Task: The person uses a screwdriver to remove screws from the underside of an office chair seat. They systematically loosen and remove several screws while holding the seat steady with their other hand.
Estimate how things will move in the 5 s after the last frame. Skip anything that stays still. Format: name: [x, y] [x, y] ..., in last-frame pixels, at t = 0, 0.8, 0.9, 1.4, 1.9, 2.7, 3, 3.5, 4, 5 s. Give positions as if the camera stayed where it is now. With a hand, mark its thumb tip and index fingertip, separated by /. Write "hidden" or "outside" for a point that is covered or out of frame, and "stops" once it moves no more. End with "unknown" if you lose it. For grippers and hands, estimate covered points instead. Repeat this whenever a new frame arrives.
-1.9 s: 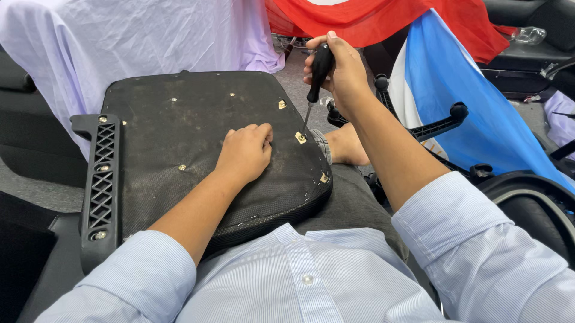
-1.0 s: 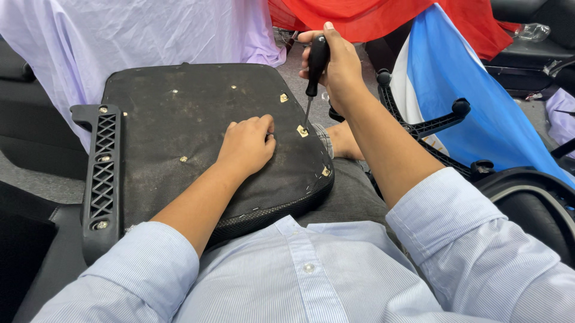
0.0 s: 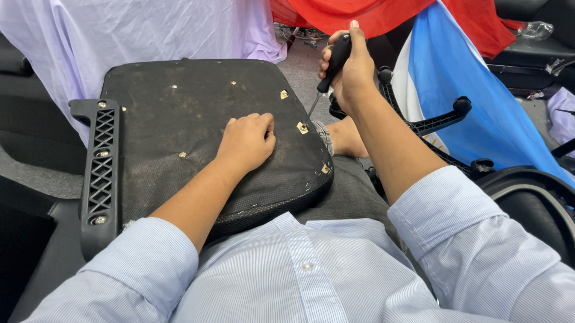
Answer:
black-handled screwdriver: [327, 78] [320, 79] [322, 78] [324, 79] [320, 77] [318, 82] [320, 85] [313, 86] [316, 85] [322, 83]
right hand: [357, 21]/[334, 41] [344, 20]/[320, 41] [344, 20]/[322, 40] [343, 21]/[331, 41] [337, 21]/[321, 42] [334, 29]/[316, 44] [338, 32]/[327, 46] [323, 33]/[310, 51] [337, 30]/[320, 47] [342, 29]/[323, 50]

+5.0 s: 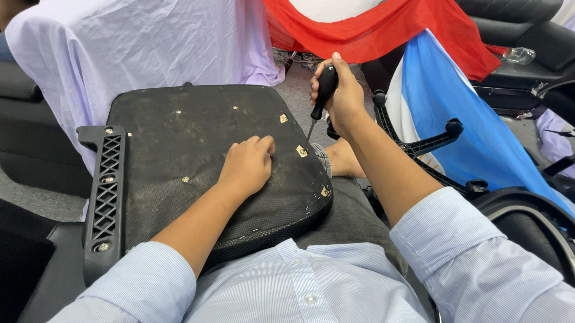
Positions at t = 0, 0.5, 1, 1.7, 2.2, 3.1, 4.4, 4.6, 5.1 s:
right hand: [337, 54]/[320, 74] [341, 51]/[326, 73] [331, 49]/[325, 65] [348, 49]/[336, 65] [325, 50]/[316, 68] [330, 54]/[318, 68] [331, 46]/[319, 61] [332, 49]/[320, 62] [352, 45]/[332, 65]

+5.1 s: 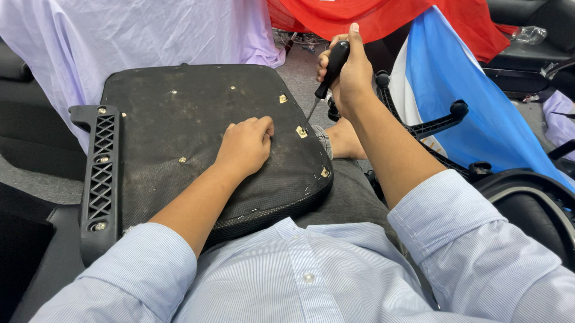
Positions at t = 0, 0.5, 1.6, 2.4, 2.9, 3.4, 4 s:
left hand: [266, 135]/[268, 135] [266, 136]/[268, 136] [266, 137]/[268, 136] [266, 135]/[268, 134] [266, 134]/[268, 133] [270, 135]/[267, 124] [270, 135]/[267, 131]
right hand: [357, 25]/[335, 47] [338, 23]/[319, 44] [337, 24]/[320, 43] [333, 22]/[323, 39] [344, 22]/[327, 42] [340, 26]/[334, 42] [346, 21]/[331, 38]

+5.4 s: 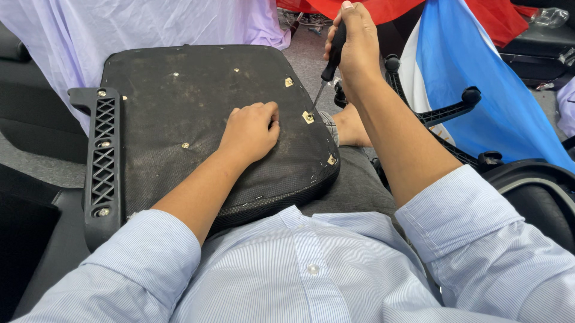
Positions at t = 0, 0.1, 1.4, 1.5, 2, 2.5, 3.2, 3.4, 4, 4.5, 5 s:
right hand: [348, 6]/[338, 24] [349, 6]/[338, 24] [338, 11]/[342, 7] [334, 7]/[332, 13] [351, 3]/[339, 18] [340, 2]/[337, 13] [352, 1]/[332, 21] [340, 5]/[334, 12] [355, 1]/[339, 15] [338, 6]/[323, 21] [345, 9]/[329, 21]

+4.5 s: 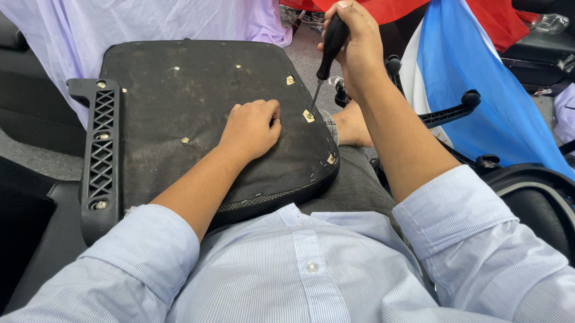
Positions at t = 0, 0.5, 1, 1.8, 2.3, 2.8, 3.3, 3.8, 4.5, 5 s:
black-handled screwdriver: [326, 64] [327, 66] [325, 63] [333, 55] [322, 52] [314, 53] [316, 57] [325, 59] [322, 60] [319, 61]
left hand: [275, 122]/[273, 122] [275, 123]/[272, 124] [276, 124]/[273, 123] [341, 25]/outside [333, 5]/[334, 8] [319, 7]/[318, 9] [324, 14]/[324, 13] [338, 19]/[334, 17] [354, 28]/[334, 19] [362, 20]/[342, 25]
right hand: [344, 4]/[329, 18] [351, 7]/[334, 18] [344, 6]/[326, 22] outside/[352, 11] [340, 72]/[327, 77] [307, 111]/[308, 96] [307, 111]/[311, 99] [301, 116]/[320, 103] [304, 111]/[315, 107] [293, 121]/[321, 116]

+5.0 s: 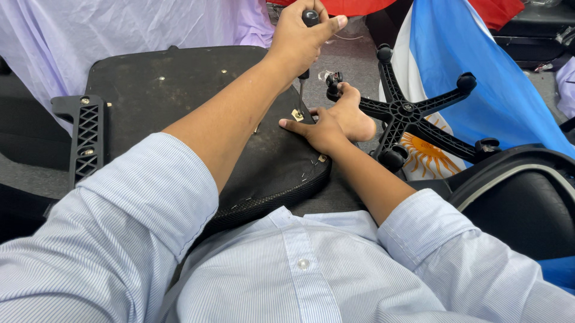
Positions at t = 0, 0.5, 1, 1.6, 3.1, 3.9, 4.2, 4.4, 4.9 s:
left hand: [345, 19]/[326, 25] [335, 9]/[328, 26] outside/[323, 32] [320, 7]/[314, 22] [324, 11]/[327, 36] [317, 7]/[327, 41] [332, 16]/[329, 42] [324, 12]/[317, 36] [317, 17]/[319, 35]
right hand: [283, 124]/[312, 117] [280, 123]/[306, 126] [281, 123]/[312, 121] [282, 124]/[312, 122] [283, 124]/[313, 122] [284, 125]/[312, 122] [284, 125]/[314, 122] [284, 127]/[314, 123] [286, 136]/[313, 132]

